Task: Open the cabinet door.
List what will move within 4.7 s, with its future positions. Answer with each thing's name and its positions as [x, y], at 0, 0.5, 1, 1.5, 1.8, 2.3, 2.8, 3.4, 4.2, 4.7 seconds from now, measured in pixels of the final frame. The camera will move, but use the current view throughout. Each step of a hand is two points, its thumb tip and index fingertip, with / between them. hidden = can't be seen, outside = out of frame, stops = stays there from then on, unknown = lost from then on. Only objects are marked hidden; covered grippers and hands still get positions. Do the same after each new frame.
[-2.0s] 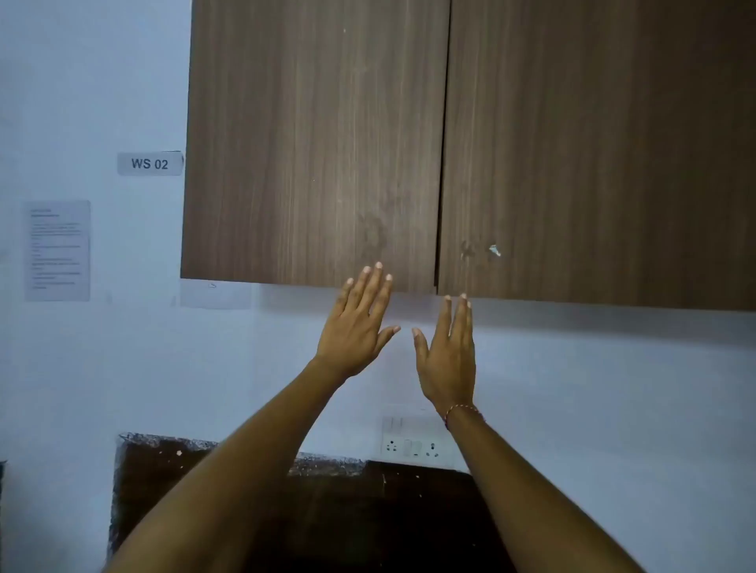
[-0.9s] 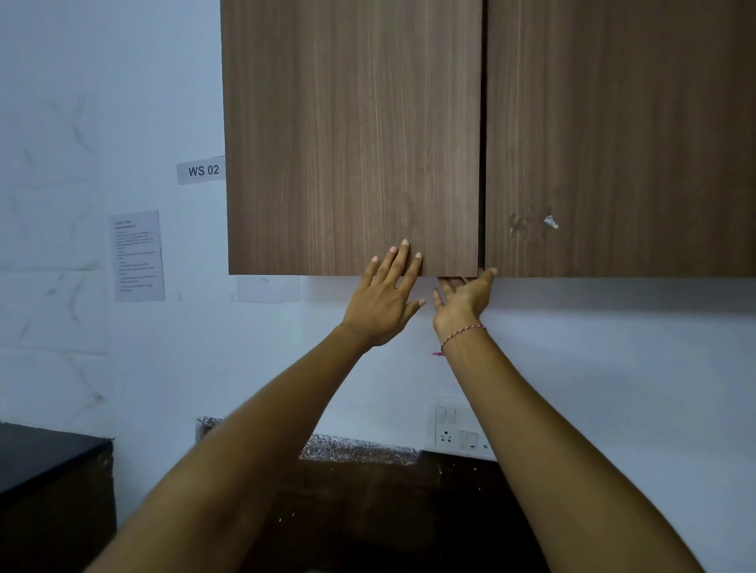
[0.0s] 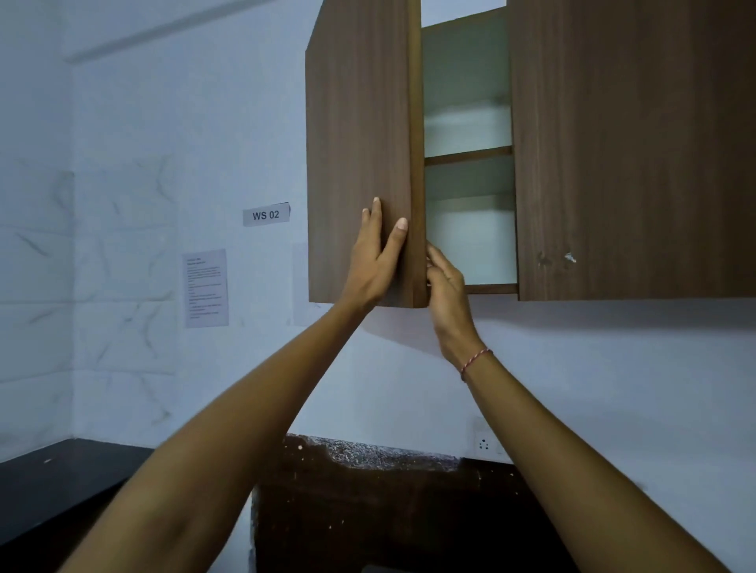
wooden cabinet door: [364, 142] [280, 130] [234, 139] [231, 152] [223, 178] [223, 178] [223, 178] [223, 178] hidden hidden
wooden cabinet door: [632, 142] [632, 142] [632, 142] [632, 142] [632, 142] [632, 142] [675, 191] [665, 139] [749, 77] outside
left hand: [399, 221]/[373, 198] [250, 197]/[245, 161] [99, 230]/[102, 192] [130, 248]/[126, 195] [252, 280]/[254, 231] [497, 288]/[474, 262] [526, 271]/[525, 263] [574, 271]/[592, 249] [667, 271]/[714, 238] outside
right hand: [424, 257]/[411, 235] [274, 255]/[268, 191] [133, 269]/[122, 209] [165, 278]/[163, 222] [310, 299]/[307, 251] [508, 299]/[520, 254] [529, 310]/[547, 262] [600, 312]/[607, 252] [696, 296]/[706, 219] outside

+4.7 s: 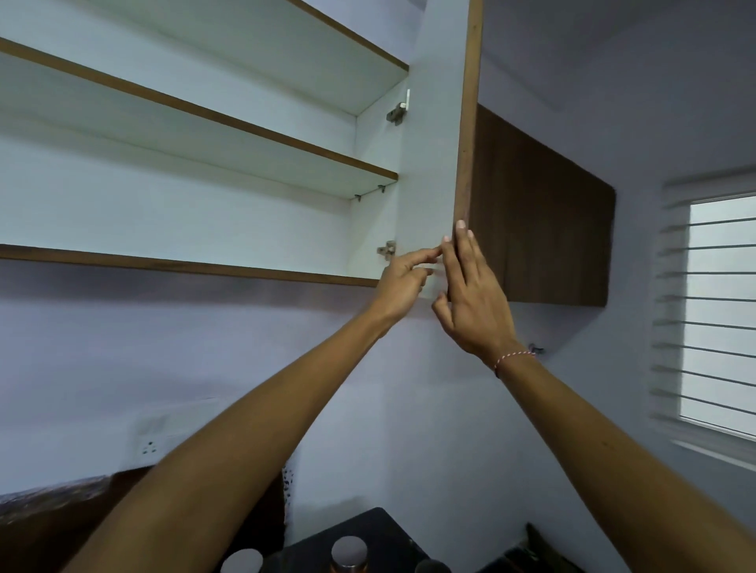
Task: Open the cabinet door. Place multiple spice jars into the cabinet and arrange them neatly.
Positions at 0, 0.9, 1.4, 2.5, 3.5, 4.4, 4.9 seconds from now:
wooden cabinet door: [439, 148] [503, 188] [503, 230] hidden hidden hidden hidden
steel-lidded cinnamon jar: hidden hidden hidden outside outside [95, 410] [72, 377]
left hand: [422, 270]/[442, 247] [525, 336]/[532, 295] [473, 360]/[466, 319] outside outside [104, 406]/[104, 399] [14, 368]/[69, 360]
right hand: [440, 288]/[448, 235] [561, 308]/[570, 269] [466, 343]/[476, 302] outside outside/[104, 566] [90, 441]/[143, 381] [71, 401]/[99, 348]

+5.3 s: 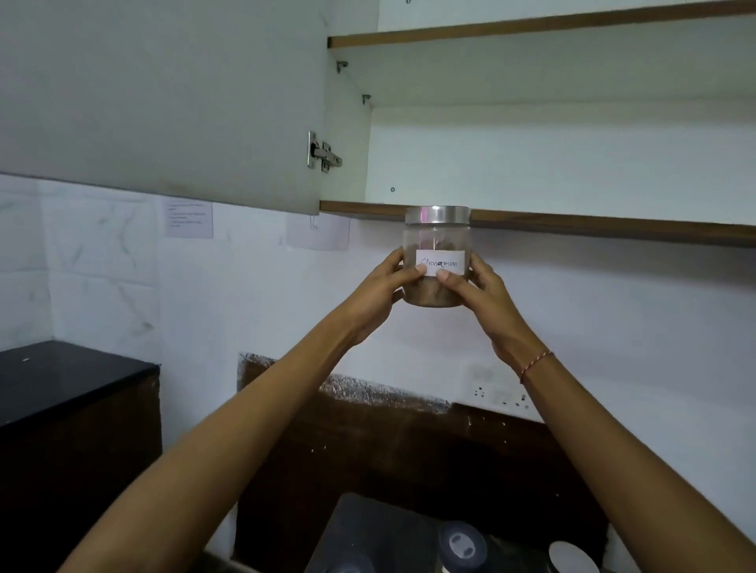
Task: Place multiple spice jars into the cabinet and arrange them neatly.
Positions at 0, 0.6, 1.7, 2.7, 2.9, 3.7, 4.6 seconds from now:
steel-lidded cinnamon jar: [436, 256] [384, 160] [372, 179] hidden hidden hidden [373, 175]
grey-lidded black pepper jar: [348, 565] [348, 565] [348, 565] [348, 565] [348, 565] [386, 525] [434, 370]
left hand: [423, 268]/[431, 250] [375, 152]/[378, 166] [353, 181]/[360, 182] [355, 428]/[356, 403] [338, 511]/[344, 497] [366, 491]/[382, 491] [416, 372]/[406, 368]
right hand: [442, 270]/[445, 246] [390, 156]/[396, 160] [385, 192]/[387, 184] [373, 414]/[385, 391] [370, 535]/[389, 507] [367, 564]/[394, 503] [446, 392]/[462, 362]

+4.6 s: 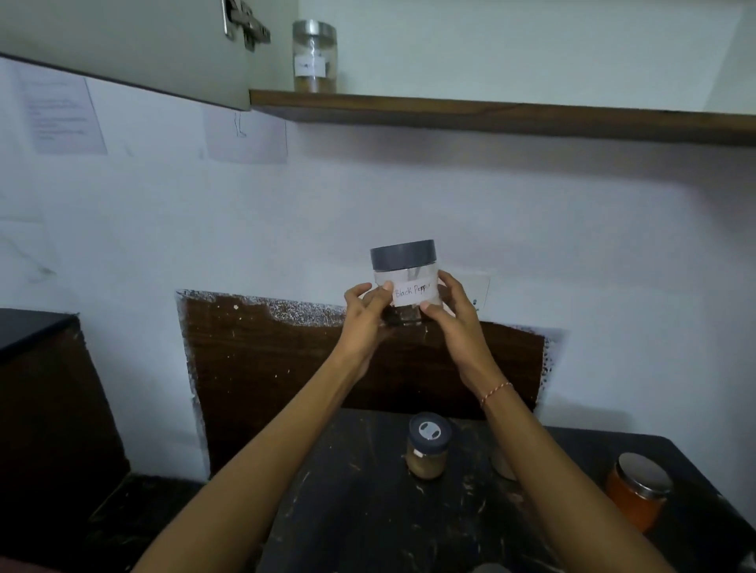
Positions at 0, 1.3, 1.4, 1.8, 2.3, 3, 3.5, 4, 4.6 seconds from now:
grey-lidded black pepper jar: [406, 282] [383, 42] [377, 50] [367, 67] stops
steel-lidded fennel jar: outside outside outside outside outside outside outside [499, 566] [495, 447]
left hand: [390, 286]/[376, 283] [362, 50]/[362, 51] [346, 65]/[358, 58] [344, 86]/[350, 76] [335, 67]/[337, 70] [428, 340]/[418, 310] [472, 571]/[473, 550] [490, 541]/[494, 526] [506, 451]/[474, 409]
right hand: [422, 302]/[434, 271] [391, 60]/[402, 49] [398, 76]/[396, 68] [388, 95]/[379, 85] [406, 69]/[412, 35] [452, 342]/[457, 310] outside/[511, 540] [481, 564]/[513, 510] [525, 417]/[515, 404]

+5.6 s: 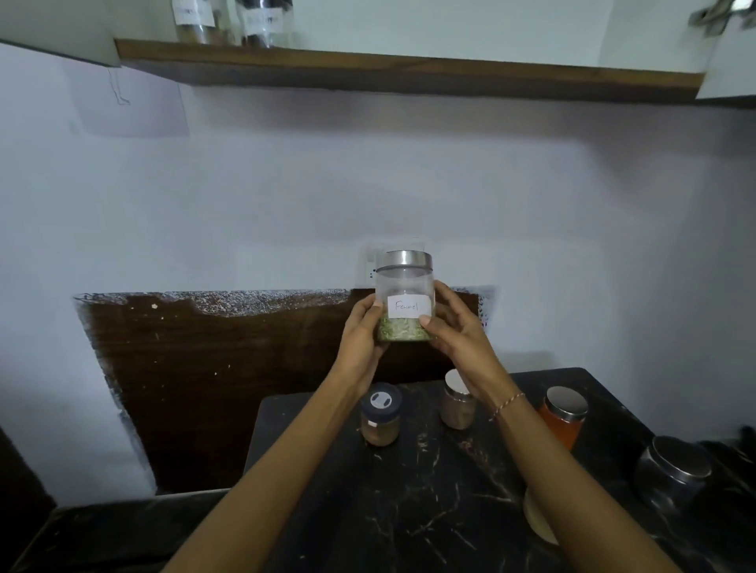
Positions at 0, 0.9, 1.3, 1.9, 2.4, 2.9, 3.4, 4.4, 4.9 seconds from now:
steel-lidded fennel jar: [404, 297] outside outside [322, 21] stops
grey-lidded garam masala jar: [380, 415] [380, 415] [380, 415] [380, 415] [380, 415] [380, 415] [378, 408] [401, 348] [420, 309]
left hand: [382, 305]/[391, 296] [343, 15]/outside outside [302, 26]/[312, 22] [309, 3]/outside [358, 303]/[357, 274] [366, 399]/[357, 391] [373, 333]/[386, 337] [423, 310]/[419, 301]
right hand: [419, 319]/[430, 281] [386, 34]/outside [347, 15]/outside [338, 53]/[343, 11] [364, 23]/outside [383, 283]/[389, 257] [380, 410]/[397, 382] [385, 366]/[411, 331] [427, 331]/[435, 298]

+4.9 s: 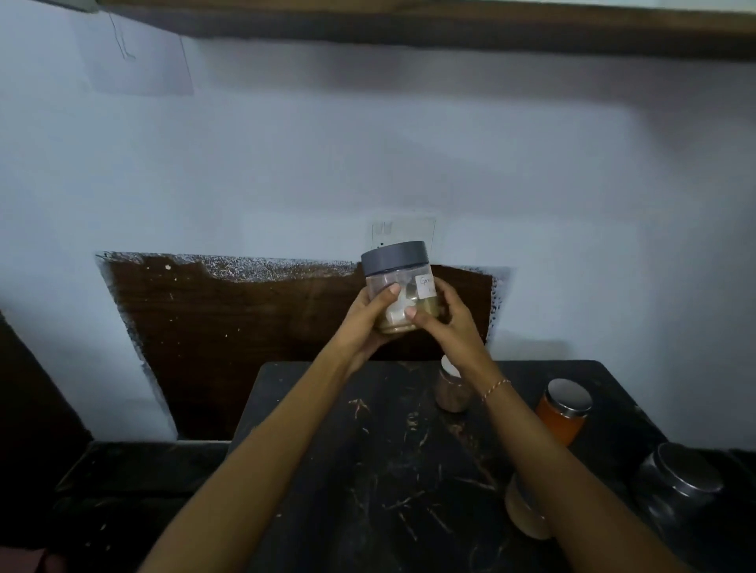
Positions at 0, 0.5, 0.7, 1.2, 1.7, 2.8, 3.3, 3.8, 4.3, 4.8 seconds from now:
grey-lidded garam masala jar: [400, 287] [434, 229] [422, 203] [404, 41] outside outside outside hidden hidden hidden
large clear steel-lidded jar: outside outside outside outside outside outside outside outside outside [669, 516]
left hand: [402, 289]/[405, 279] [408, 244]/[393, 231] [385, 209]/[381, 196] [371, 59]/[362, 42] outside outside [424, 217]/[417, 174] [530, 477]/[533, 448] outside [678, 502]/[677, 489]
right hand: [406, 311]/[422, 276] [409, 258]/[464, 216] [429, 232]/[448, 198] [415, 87]/[434, 33] outside outside [468, 165]/[492, 130] [568, 477]/[600, 451] [616, 564]/[620, 570] [746, 514]/[693, 506]

